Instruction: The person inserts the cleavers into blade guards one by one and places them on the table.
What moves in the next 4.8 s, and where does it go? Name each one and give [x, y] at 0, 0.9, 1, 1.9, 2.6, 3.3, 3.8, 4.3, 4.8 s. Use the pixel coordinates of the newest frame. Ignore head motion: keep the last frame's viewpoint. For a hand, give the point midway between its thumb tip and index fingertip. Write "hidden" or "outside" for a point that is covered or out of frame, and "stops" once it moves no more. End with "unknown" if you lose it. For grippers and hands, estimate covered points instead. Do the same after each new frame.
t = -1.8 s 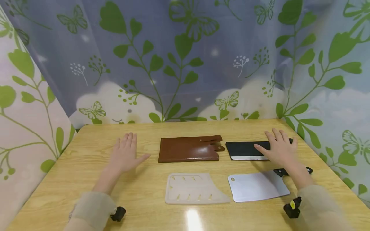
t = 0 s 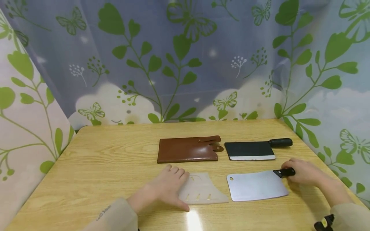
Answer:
translucent white plastic blade guard: [193, 188] [187, 186] [185, 184] [176, 167] [174, 167] [173, 166] [174, 169] [172, 168] [168, 170]
silver cleaver with riveted black handle: [265, 184] [257, 179] [256, 179] [237, 156] [231, 153] [228, 154] [230, 157] [232, 165] [231, 171]
left hand: [190, 186] [184, 183] [182, 180] [171, 165] [169, 165] [168, 165] [169, 167] [168, 166] [164, 168]
right hand: [280, 171] [277, 172] [275, 171] [262, 154] [255, 151] [252, 152] [254, 154] [256, 159] [255, 162]

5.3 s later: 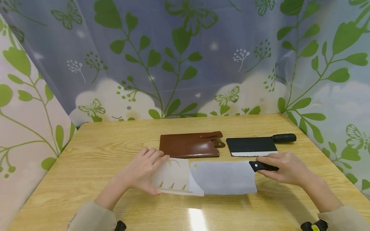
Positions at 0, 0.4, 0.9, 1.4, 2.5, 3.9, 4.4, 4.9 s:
translucent white plastic blade guard: [171, 175] [171, 178] [171, 179] [173, 185] [170, 181] [182, 179] stops
silver cleaver with riveted black handle: [232, 177] [232, 180] [233, 182] [231, 187] [219, 183] [195, 179] stops
left hand: [166, 172] [167, 173] [167, 175] [170, 178] [170, 175] [181, 174] stops
right hand: [254, 165] [254, 166] [255, 167] [252, 170] [240, 169] [218, 168] [218, 169] [220, 170]

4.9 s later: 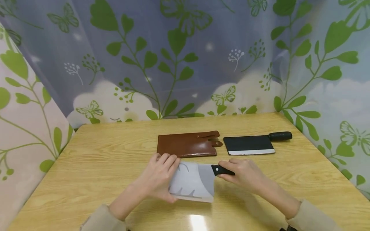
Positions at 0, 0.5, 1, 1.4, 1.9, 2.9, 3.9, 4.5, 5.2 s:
translucent white plastic blade guard: [180, 180] [181, 177] [192, 175] [203, 178] [204, 182] [202, 184] stops
silver cleaver with riveted black handle: [194, 180] [192, 176] [203, 175] [214, 177] [216, 181] stops
left hand: [180, 175] [180, 171] [192, 171] [194, 174] [199, 179] [188, 161] [177, 145] stops
right hand: [217, 168] [215, 167] [225, 164] [235, 166] [239, 169] [243, 161] [268, 136] [273, 140] [284, 145]

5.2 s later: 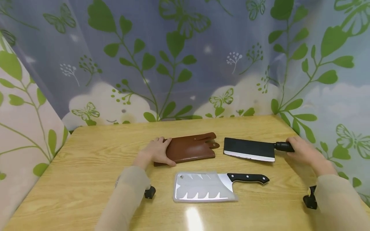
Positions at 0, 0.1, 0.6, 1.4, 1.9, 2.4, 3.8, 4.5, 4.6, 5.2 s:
brown leather blade sheath: [185, 149] [183, 147] [172, 145] [162, 152] [161, 153] [163, 154] [165, 156] [171, 158] [171, 159] [177, 162]
black-bladed cleaver: [255, 150] [255, 149] [248, 148] [229, 150] [233, 147] [229, 149] [231, 152] [224, 156] [223, 157] [223, 160]
left hand: [175, 148] [173, 147] [160, 146] [149, 152] [147, 153] [149, 154] [152, 156] [156, 157] [156, 158] [161, 160]
right hand: [281, 147] [282, 146] [276, 145] [259, 141] [262, 139] [258, 140] [261, 143] [254, 145] [253, 145] [244, 146]

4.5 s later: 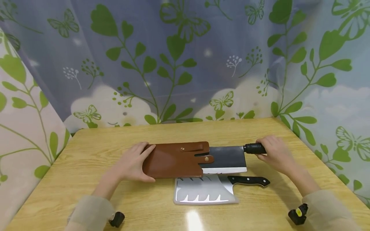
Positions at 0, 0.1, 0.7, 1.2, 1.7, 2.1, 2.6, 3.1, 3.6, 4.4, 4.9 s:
brown leather blade sheath: [172, 160] [172, 161] [178, 164] [184, 167] [185, 165] [189, 167] [188, 169] [186, 167] [188, 169] [191, 166] [205, 156]
black-bladed cleaver: [225, 158] [224, 159] [223, 162] [227, 162] [226, 154] [229, 156] [228, 159] [230, 156] [230, 158] [233, 155] [243, 147]
left hand: [157, 159] [157, 160] [161, 162] [165, 165] [166, 164] [170, 165] [169, 167] [168, 166] [170, 168] [173, 164] [187, 155]
right hand: [254, 147] [253, 147] [244, 149] [241, 150] [234, 151] [227, 153] [223, 158] [228, 155] [227, 157] [230, 154] [240, 145]

